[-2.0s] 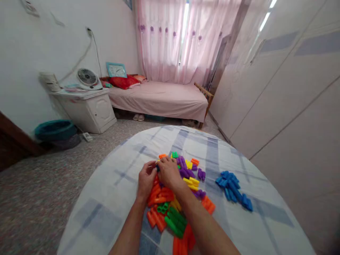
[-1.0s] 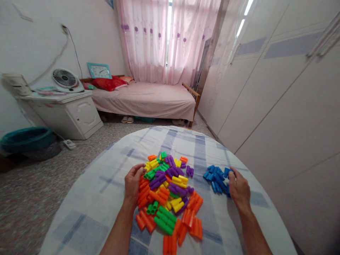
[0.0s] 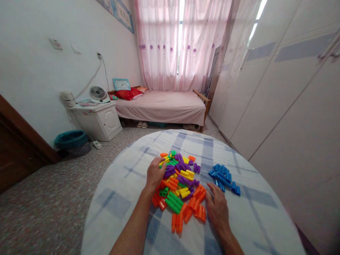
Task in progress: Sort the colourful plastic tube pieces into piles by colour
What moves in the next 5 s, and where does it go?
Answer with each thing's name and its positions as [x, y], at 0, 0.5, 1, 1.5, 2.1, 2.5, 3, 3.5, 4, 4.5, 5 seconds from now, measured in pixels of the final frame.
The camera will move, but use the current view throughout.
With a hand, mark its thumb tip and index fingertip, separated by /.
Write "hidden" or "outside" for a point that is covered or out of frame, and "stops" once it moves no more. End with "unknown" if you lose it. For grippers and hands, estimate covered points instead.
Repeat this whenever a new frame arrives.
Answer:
purple tube piece: [169, 173] [169, 177] [147, 165] [140, 174] [139, 178] stops
purple tube piece: hidden hidden [172, 169] [172, 169] [174, 169] [141, 165] [140, 171] stops
purple tube piece: hidden hidden hidden hidden hidden [180, 167] [180, 167] [180, 167] [180, 167] [186, 165] [187, 167]
left hand: [166, 163]/[168, 161] [170, 179]/[174, 173] [148, 166]/[149, 162] [142, 170]/[142, 163] [176, 171]/[177, 166] [143, 168]/[143, 163] [143, 169]/[144, 164] [162, 178]/[160, 167] [182, 170]/[184, 163] [185, 167]/[186, 165] [186, 168]/[189, 168]

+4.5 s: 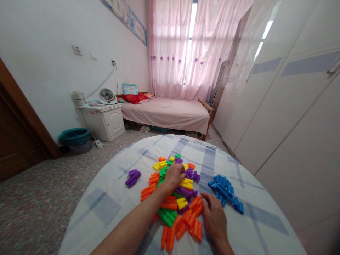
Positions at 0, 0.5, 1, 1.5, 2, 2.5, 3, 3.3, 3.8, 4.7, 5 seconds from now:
purple tube piece: [183, 171] [184, 173] [143, 163] [138, 167] stops
purple tube piece: hidden hidden [179, 176] [179, 176] [177, 173] [132, 166] stops
purple tube piece: hidden [178, 162] [178, 162] [178, 162] [178, 162] [178, 162] [179, 160] [179, 160] [171, 169] [158, 176] [130, 176]
green tube piece: hidden [178, 156] [178, 156] [178, 156] [178, 156] [178, 156] [178, 156] [181, 156] [177, 161] [198, 194] [189, 197]
left hand: [183, 173]/[183, 171] [184, 174]/[187, 175] [139, 164]/[143, 162] [167, 169]/[170, 167] [175, 175]/[177, 169] [135, 165]/[134, 165] [181, 162]/[178, 160] [179, 163]/[179, 160] [167, 171]/[168, 166] [150, 179]/[153, 176] [123, 174]/[125, 172]
right hand: [204, 199]/[200, 196] [204, 199]/[200, 196] [203, 199]/[200, 195] [203, 199]/[200, 196] [204, 199]/[200, 196] [203, 199]/[200, 195] [204, 199]/[200, 196] [204, 199]/[200, 196] [202, 198]/[200, 196] [201, 198]/[200, 193] [195, 200]/[194, 194]

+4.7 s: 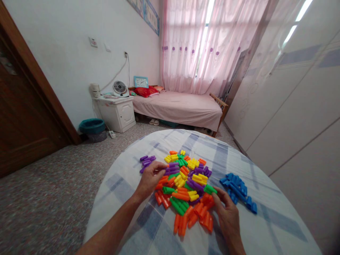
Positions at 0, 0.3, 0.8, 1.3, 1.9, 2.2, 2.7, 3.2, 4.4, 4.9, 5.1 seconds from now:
purple tube piece: [172, 169] [144, 166] [145, 164] [145, 164] hidden hidden hidden hidden hidden hidden hidden
green tube piece: [210, 189] [201, 191] stops
purple tube piece: hidden [199, 170] [199, 170] [176, 169] [149, 168] [136, 167] [130, 174] stops
pile of blue tube pieces: [236, 189] [236, 189] [236, 189] [236, 189] [236, 189] [236, 189] [236, 189] [227, 177] [220, 165] stops
long yellow tube piece: [200, 179] [200, 179] [200, 179] [200, 179] [200, 179] [200, 179] [200, 179] [200, 179] [219, 186] [236, 189] [236, 189]
left hand: [164, 171]/[167, 168] [138, 164]/[139, 161] [189, 166]/[192, 164] [210, 172]/[209, 167] [140, 168]/[137, 161] [143, 164]/[136, 157] [163, 162]/[164, 158] [163, 161]/[166, 161] [166, 162]/[169, 164] stops
right hand: [213, 193]/[212, 188] [206, 194]/[205, 188] [218, 191]/[214, 187] [218, 191]/[214, 188] [216, 192]/[212, 188] [212, 194]/[209, 187] [222, 200]/[223, 190] [218, 180]/[233, 172] [227, 187]/[222, 183] [225, 195]/[222, 190] [210, 193]/[206, 186]

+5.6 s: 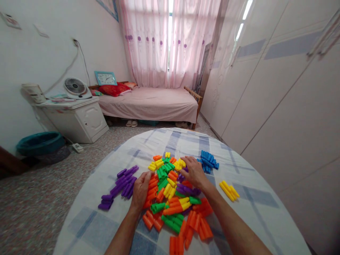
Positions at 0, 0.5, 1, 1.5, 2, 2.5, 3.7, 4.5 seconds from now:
pile of blue tube pieces: [208, 161] [208, 161] [208, 161] [208, 161] [208, 161] [205, 161] [200, 152] [200, 152]
yellow tube piece: [182, 164] [197, 169] [221, 176] stops
yellow tube piece: [177, 166] [177, 166] [177, 166] [176, 165] [220, 173] hidden [227, 178] [227, 178]
yellow tube piece: [167, 155] [167, 155] [167, 155] [167, 155] [167, 155] [167, 155] [167, 155] [182, 154]
right hand: [181, 170]/[181, 159] [194, 171]/[195, 160] [214, 173]/[215, 166] [176, 169]/[174, 162] [220, 174]/[220, 168] [205, 168]/[211, 157] [173, 155]/[167, 151] [182, 154]/[180, 151]

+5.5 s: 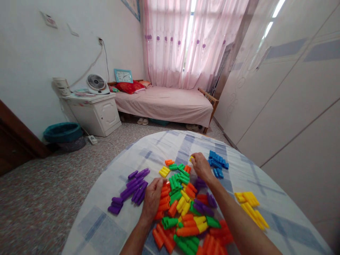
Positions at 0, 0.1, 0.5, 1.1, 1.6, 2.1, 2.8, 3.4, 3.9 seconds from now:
yellow tube piece: [192, 159] [194, 162] [192, 164] [197, 165] [229, 172] [252, 182] [259, 199] stops
yellow tube piece: [164, 171] [164, 171] [164, 171] [164, 171] [164, 171] [164, 171] [164, 171] [181, 165] [272, 222]
right hand: [192, 159]/[190, 159] [196, 159]/[194, 160] [191, 165]/[190, 163] [197, 167]/[194, 162] [234, 174]/[229, 168] [247, 180]/[245, 176] [176, 176]/[171, 168] [180, 172]/[179, 160] [269, 218]/[273, 211]

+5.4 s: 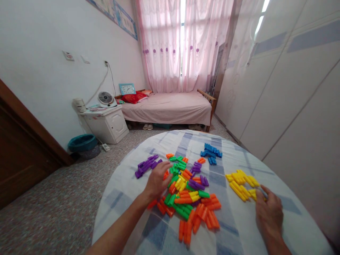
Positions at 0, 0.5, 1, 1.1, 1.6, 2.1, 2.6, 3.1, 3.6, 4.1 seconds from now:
long purple tube piece: [196, 185] [198, 180] [150, 170] [145, 173] [144, 176] [143, 178] [143, 178] [143, 178] hidden hidden
purple tube piece: [196, 168] [196, 168] [196, 168] [196, 168] [196, 168] [199, 168] [201, 168] [191, 160] [160, 158] [152, 160]
left hand: [171, 175]/[174, 167] [194, 185]/[197, 176] [152, 175]/[151, 167] [146, 177]/[146, 169] [153, 171]/[156, 167] [201, 173]/[202, 164] [200, 170]/[203, 165] [193, 163]/[193, 158] [161, 162]/[162, 157] [153, 162]/[153, 159]

